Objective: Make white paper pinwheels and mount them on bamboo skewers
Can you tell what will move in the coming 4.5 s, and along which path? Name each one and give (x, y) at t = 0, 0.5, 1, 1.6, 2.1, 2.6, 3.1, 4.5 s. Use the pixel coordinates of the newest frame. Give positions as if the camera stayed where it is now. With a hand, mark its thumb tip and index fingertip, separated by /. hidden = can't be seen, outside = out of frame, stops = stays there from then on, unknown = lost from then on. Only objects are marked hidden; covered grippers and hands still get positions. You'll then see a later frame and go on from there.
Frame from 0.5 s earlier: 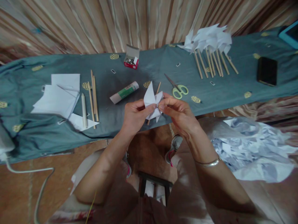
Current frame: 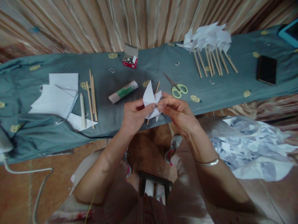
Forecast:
right hand: (158, 107)/(159, 108) (158, 106)/(160, 108) (158, 107)/(160, 109) (157, 107)/(160, 110) (155, 107)/(157, 106) (155, 107)/(156, 97) (154, 110)/(155, 107) (156, 105)/(157, 105)

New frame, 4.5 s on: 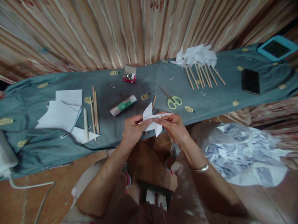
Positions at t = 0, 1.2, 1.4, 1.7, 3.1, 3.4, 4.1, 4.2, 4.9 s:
white paper pinwheel: (154, 120) (154, 119) (154, 119) (154, 120) (159, 122) (174, 109) (169, 119) (169, 122) (152, 132)
bamboo skewer: (154, 103) (154, 103) (154, 103) (154, 103) (154, 103) (154, 103) (149, 119) (152, 120) (150, 130)
left hand: (155, 120)/(152, 120) (156, 121)/(153, 120) (156, 121)/(153, 120) (156, 122)/(152, 120) (163, 125)/(158, 121) (148, 108)/(150, 109) (146, 127)/(149, 123) (148, 134)/(150, 130) (148, 144)/(148, 143)
right hand: (154, 120)/(155, 118) (154, 120)/(155, 122) (154, 120)/(156, 123) (153, 121)/(155, 122) (157, 125)/(162, 125) (173, 111)/(175, 114) (173, 120)/(174, 123) (173, 124)/(173, 125) (159, 133)/(153, 132)

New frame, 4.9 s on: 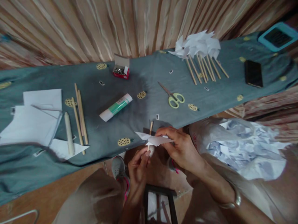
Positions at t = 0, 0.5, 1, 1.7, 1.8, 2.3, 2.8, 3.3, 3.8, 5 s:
white paper pinwheel: (154, 139) (152, 134) (151, 133) stops
bamboo skewer: (150, 135) (151, 138) (151, 138) (150, 138) (150, 138) (150, 138) (150, 139) (150, 140) stops
right hand: (163, 139)/(155, 139) (160, 134)/(153, 132) (159, 133)/(153, 130) (159, 134)/(154, 131) (159, 133)/(154, 131) (159, 130)/(153, 128) stops

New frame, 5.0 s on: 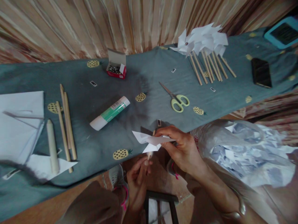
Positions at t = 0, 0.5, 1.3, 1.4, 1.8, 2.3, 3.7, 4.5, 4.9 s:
white paper pinwheel: (153, 141) (151, 140) (148, 133) (148, 132) (149, 132) (150, 132) (150, 131) (150, 132) (150, 134)
bamboo skewer: (150, 151) (149, 151) (154, 171) (156, 173) (158, 176) (158, 175) (160, 179) (161, 175) (162, 179)
left hand: (148, 160)/(149, 158) (148, 161)/(149, 157) (158, 172)/(155, 161) (160, 174)/(156, 162) (162, 178)/(158, 164) (162, 176)/(158, 162) (166, 183)/(161, 168) (165, 178)/(163, 168) (166, 181)/(163, 169)

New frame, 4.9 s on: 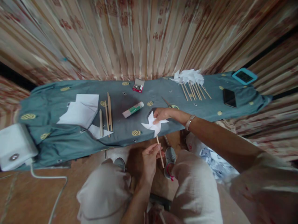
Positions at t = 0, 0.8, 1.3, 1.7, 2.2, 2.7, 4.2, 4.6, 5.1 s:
white paper pinwheel: (154, 124) (159, 121) (172, 105) (168, 104) (168, 102) (166, 101) (174, 108) (173, 107) (171, 106)
bamboo skewer: (159, 147) (159, 148) (165, 132) (163, 129) (163, 126) (161, 125) (164, 130) stops
metal thumbtack: hidden (159, 121) (172, 105) (169, 104) (168, 102) (166, 101) (174, 108) (173, 107) (171, 106)
left hand: (162, 144)/(160, 145) (164, 146)/(160, 146) (171, 130)/(166, 130) (168, 128)/(165, 128) (166, 126)/(163, 125) (164, 125)/(161, 125) (170, 129)/(165, 131) (169, 129)/(164, 130) (168, 128)/(163, 129)
right hand: (154, 125)/(158, 122) (170, 109)/(163, 115) (184, 101)/(177, 108) (176, 104)/(173, 107) (174, 105)/(172, 109) (171, 108)/(168, 111) (182, 102)/(178, 103) (181, 105)/(177, 104) (179, 107)/(177, 107)

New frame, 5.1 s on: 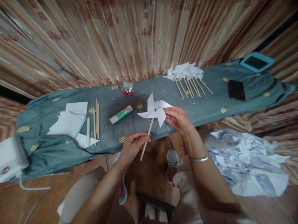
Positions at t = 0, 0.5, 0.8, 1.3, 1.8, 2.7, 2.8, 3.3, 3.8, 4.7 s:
right hand: (163, 110)/(163, 110) (159, 114)/(159, 110) (158, 116)/(159, 113) (156, 117)/(157, 115) (154, 118)/(155, 116) (152, 117)/(153, 118) (152, 117)/(153, 117) (158, 111)/(160, 113) (156, 114)/(156, 110) (153, 116)/(155, 113)

